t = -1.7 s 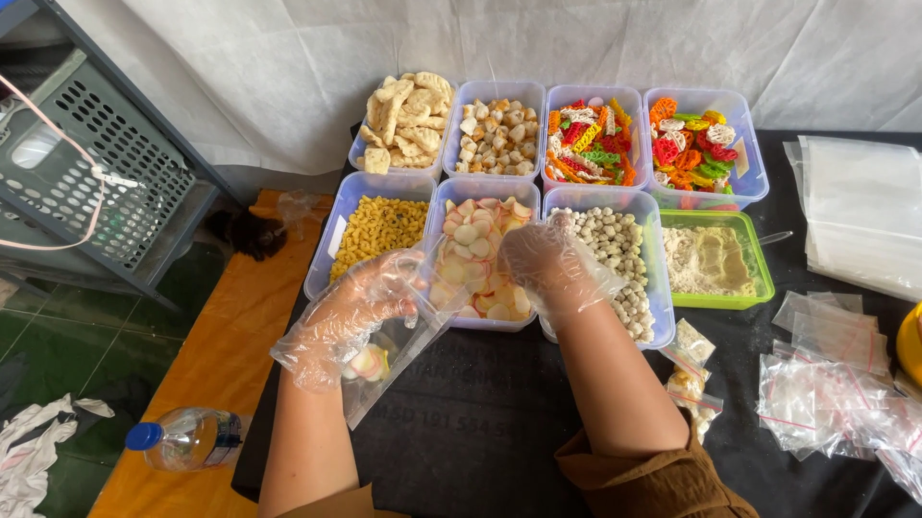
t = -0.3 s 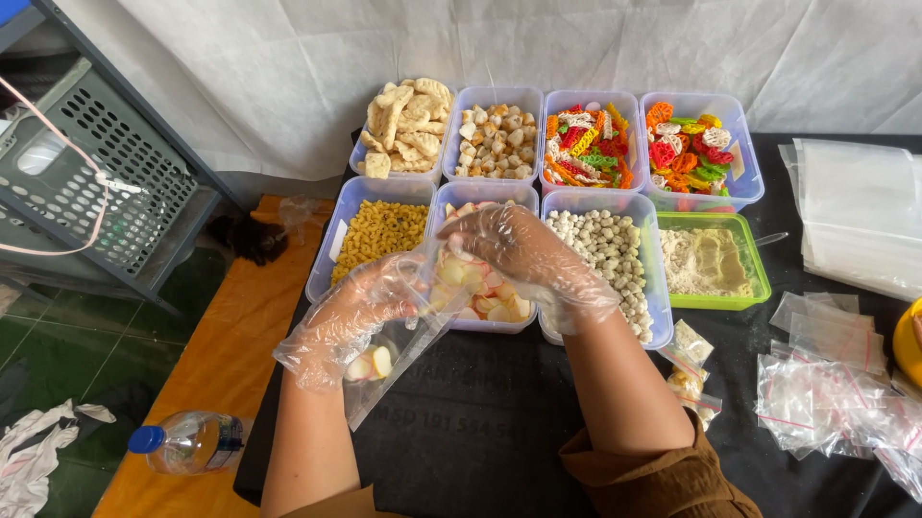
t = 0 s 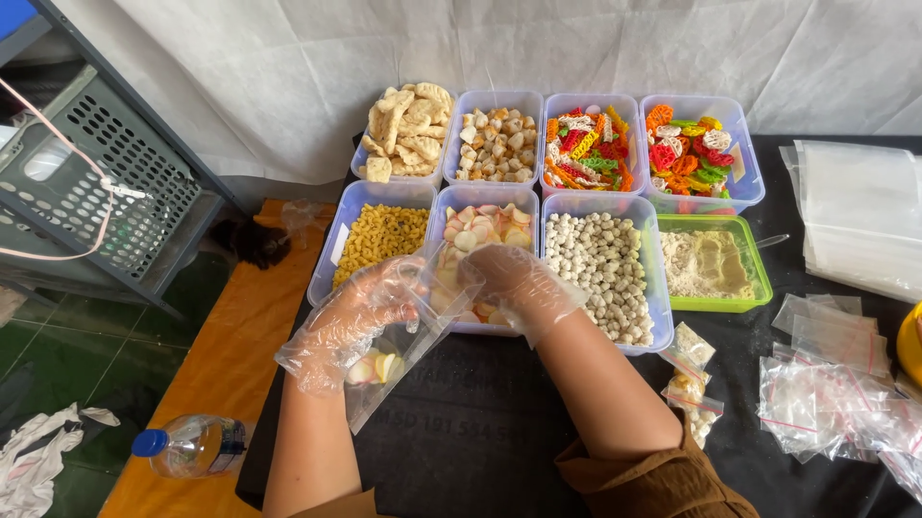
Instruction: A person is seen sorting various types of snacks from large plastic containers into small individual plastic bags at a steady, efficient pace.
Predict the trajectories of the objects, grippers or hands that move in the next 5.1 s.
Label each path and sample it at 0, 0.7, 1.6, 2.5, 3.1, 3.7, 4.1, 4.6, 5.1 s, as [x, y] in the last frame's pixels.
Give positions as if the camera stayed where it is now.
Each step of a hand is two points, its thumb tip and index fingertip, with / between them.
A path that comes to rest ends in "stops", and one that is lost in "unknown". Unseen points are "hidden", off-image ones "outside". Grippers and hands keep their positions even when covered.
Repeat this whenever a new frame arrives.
clear plastic zip bag: [405, 340] [406, 343] [411, 344] [413, 343] [432, 327] [422, 332] stops
right hand: [491, 227]/[474, 217] [469, 244]/[457, 238] [469, 237]/[455, 234] [471, 226]/[448, 218] [493, 164]/[501, 153] [502, 154]/[505, 151] [465, 190]/[480, 188] [487, 177]/[483, 175] [450, 178]/[445, 178]

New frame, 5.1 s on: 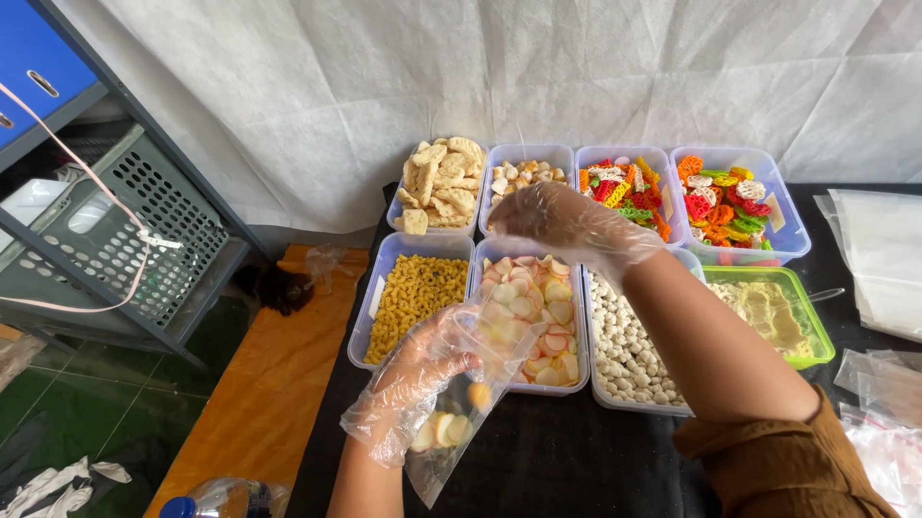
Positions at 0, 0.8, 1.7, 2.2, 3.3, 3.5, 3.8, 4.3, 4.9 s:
left hand: [481, 359]/[482, 311] [478, 359]/[480, 308] [478, 364]/[479, 312] [461, 358]/[473, 321] [474, 348]/[472, 303] [475, 346]/[475, 312] [463, 345]/[455, 308] [468, 351]/[469, 310] [466, 352]/[467, 311]
right hand: [495, 232]/[487, 230] [497, 246]/[485, 247] [485, 249]/[523, 252] [489, 238]/[504, 241] [495, 229]/[494, 225] [502, 216]/[493, 207] [491, 234]/[475, 230] [504, 240]/[549, 255] [507, 233]/[534, 237]

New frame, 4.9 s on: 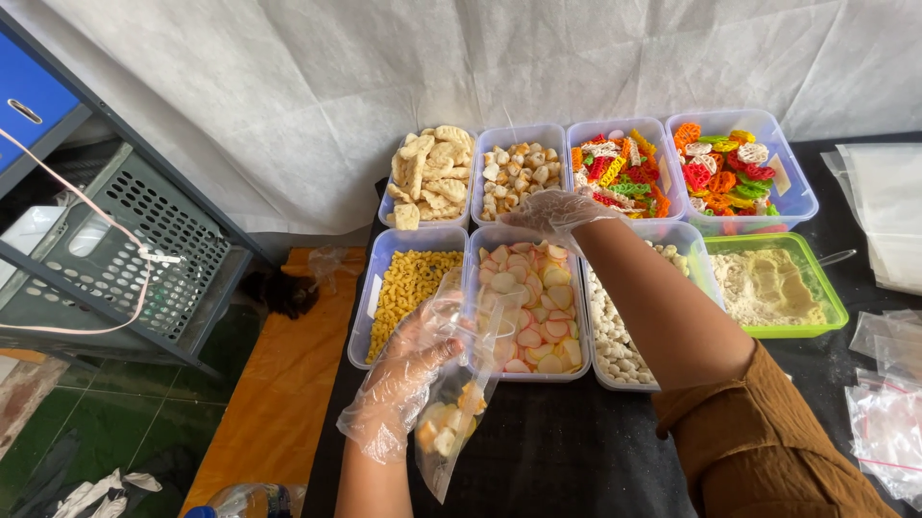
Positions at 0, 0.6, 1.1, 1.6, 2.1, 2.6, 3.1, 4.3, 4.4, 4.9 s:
clear plastic zip bag: [461, 381] [462, 382] [489, 381] [664, 275] [663, 278] [772, 200] [563, 178] [622, 182] stops
green round lattice cracker: hidden hidden hidden hidden hidden hidden hidden [711, 125] [708, 131] [601, 222]
left hand: [461, 343]/[461, 301] [476, 344]/[468, 299] [491, 351]/[486, 297] [498, 325]/[512, 307] [539, 312]/[534, 310] [657, 195]/[648, 200] [516, 213]/[533, 218] [545, 218]/[561, 220] [544, 216]/[557, 222] [545, 212]/[553, 232]
right hand: [499, 218]/[528, 220] [502, 202]/[508, 198] [523, 334]/[513, 324] [765, 289]/[738, 288] [833, 282]/[787, 278] outside [812, 202]/[806, 188] [755, 76]/[744, 93] [764, 82]/[755, 95] [694, 213]/[699, 203]

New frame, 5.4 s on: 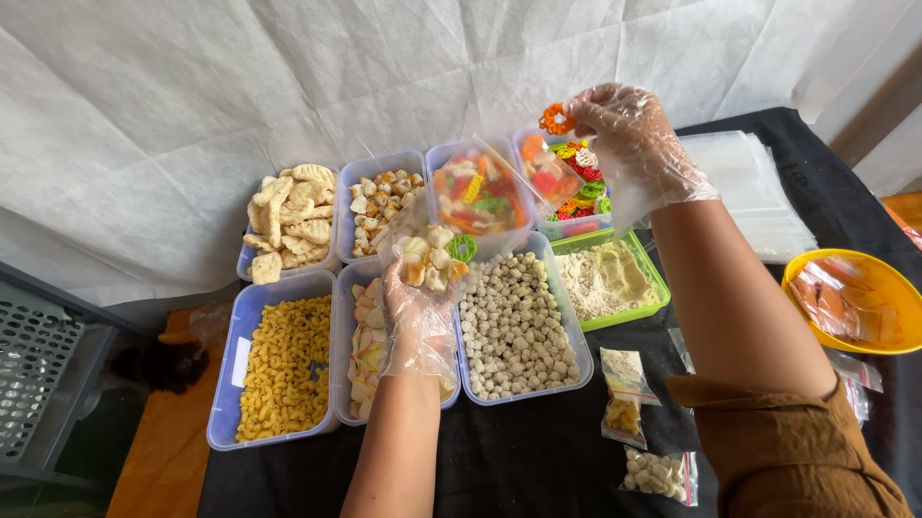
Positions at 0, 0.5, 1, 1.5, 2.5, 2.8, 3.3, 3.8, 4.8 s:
clear plastic zip bag: [473, 213] [466, 212] [462, 212] [441, 210] [334, 211] [349, 209] [345, 213] stops
green round lattice cracker: [462, 248] [455, 247] [452, 246] [443, 244] [339, 255] [356, 254] stops
orange round lattice cracker: [556, 119] [493, 210] [473, 227] [463, 225] [325, 226] [347, 226] stops
red round lattice cracker: hidden hidden hidden [473, 144] [301, 251] [318, 248] stops
green stick cracker: hidden hidden hidden hidden hidden [480, 213] [480, 213] [446, 219] [382, 232]
left hand: [402, 248]/[421, 258] [397, 249]/[416, 266] [395, 252]/[414, 268] [386, 265]/[407, 259] [265, 253]/[295, 263] [285, 260]/[313, 273] [289, 267]/[312, 266] [279, 258]/[311, 269] [278, 257]/[313, 266]
right hand: [564, 114]/[564, 115] [535, 131]/[536, 120] [536, 118]/[542, 101] [472, 116]/[469, 105] [471, 197]/[472, 184] [431, 163]/[433, 159] [432, 131]/[426, 129] [491, 223]/[496, 200] [453, 160]/[456, 160]

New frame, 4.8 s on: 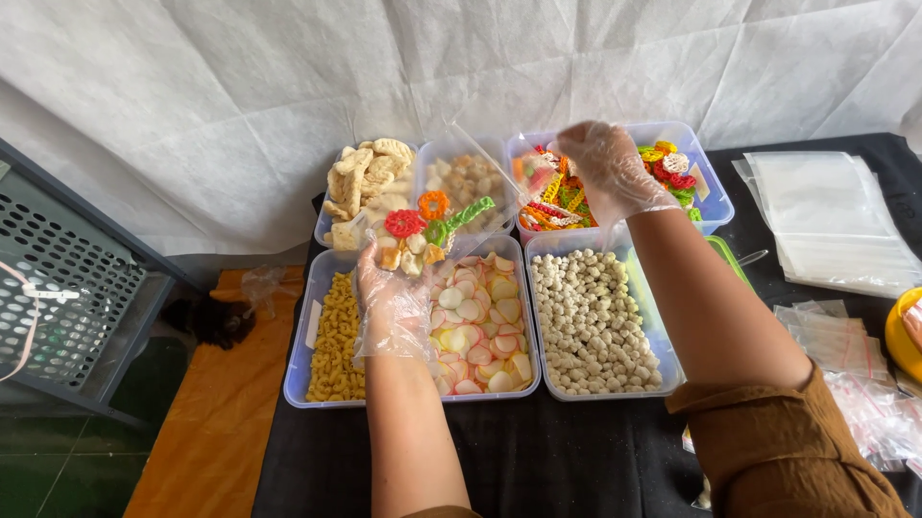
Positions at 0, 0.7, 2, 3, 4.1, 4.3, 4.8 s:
clear plastic zip bag: [434, 191] [430, 195] [352, 187] [326, 193] [649, 325] [652, 326] [682, 339]
green round lattice cracker: [436, 232] [435, 235] hidden [337, 240] [615, 355] [624, 365] [664, 386]
orange round lattice cracker: [434, 204] [430, 208] [339, 206] [299, 194] [623, 308] [628, 317] [663, 332]
red round lattice cracker: [403, 223] [402, 227] [337, 239] [293, 232] [589, 316] [589, 323] [629, 340]
green stick cracker: [470, 213] [466, 216] [361, 197] [331, 198] [631, 350] [635, 361] [667, 375]
large beige oblong cracker: hidden hidden hidden [450, 58] [711, 318] [712, 317] [712, 334]
left hand: [369, 225]/[395, 238] [368, 230]/[393, 244] [316, 256]/[347, 252] [267, 263]/[292, 246] [546, 308]/[561, 322] [552, 305]/[566, 314] [593, 311]/[606, 336]
right hand: [547, 148]/[548, 148] [549, 226]/[539, 208] [497, 120]/[493, 123] [463, 93]/[465, 83] [744, 343]/[711, 332] [740, 348]/[698, 330] [754, 351]/[717, 333]

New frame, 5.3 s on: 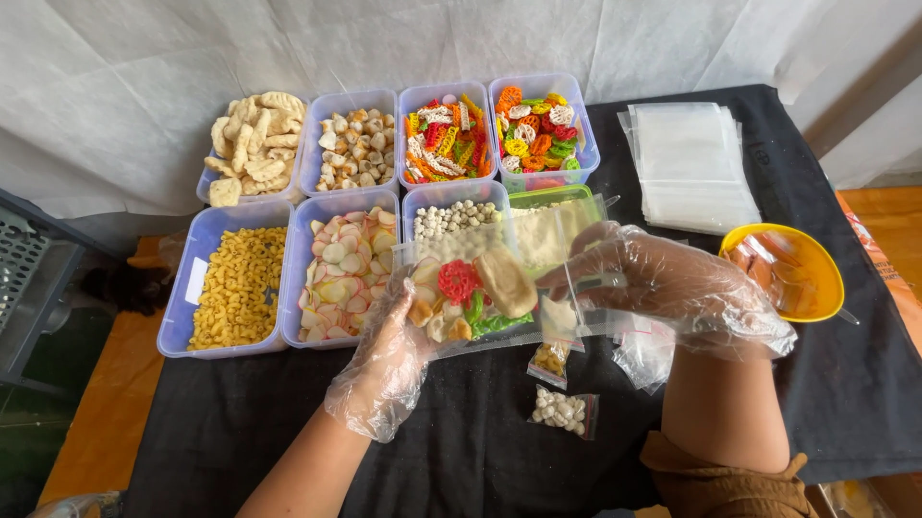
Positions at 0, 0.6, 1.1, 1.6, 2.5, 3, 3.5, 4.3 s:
clear plastic zip bag: [497, 285] [505, 279] [504, 273] [505, 281] [500, 310] [496, 310] [451, 406] [466, 423]
green round lattice cracker: [480, 321] [481, 314] [480, 315] [482, 323] [478, 347] [473, 356] [440, 446] [463, 464]
red round lattice cracker: [458, 279] [452, 278] [448, 277] [453, 281] [448, 295] [432, 299] [391, 409] [419, 426]
green stick cracker: [503, 324] [506, 314] [504, 310] [508, 320] [471, 320] [456, 328] [420, 428] [444, 450]
large beige oblong cracker: [506, 281] [498, 274] [494, 272] [498, 280] [497, 300] [482, 299] [434, 394] [452, 418]
small packet of white balls: [562, 411] [562, 411] [554, 410] [682, 294] [519, 346] [519, 332] [481, 409] [497, 441]
small packet of yellow macaroni: [550, 360] [550, 360] [550, 360] [550, 360] [550, 360] [550, 360] [549, 369] [487, 402]
left hand: [408, 256]/[436, 272] [406, 284]/[427, 263] [404, 284]/[432, 266] [406, 283]/[434, 267] [416, 286]/[432, 268] [388, 298]/[413, 274] [355, 422]/[373, 388] [384, 435]/[397, 402]
right hand: [568, 300]/[537, 290] [807, 199]/[790, 204] [581, 447]/[568, 407] [672, 304]/[686, 320] [545, 339]/[520, 327] [621, 317]/[619, 299] [566, 365]/[571, 364] [524, 388]/[516, 387]

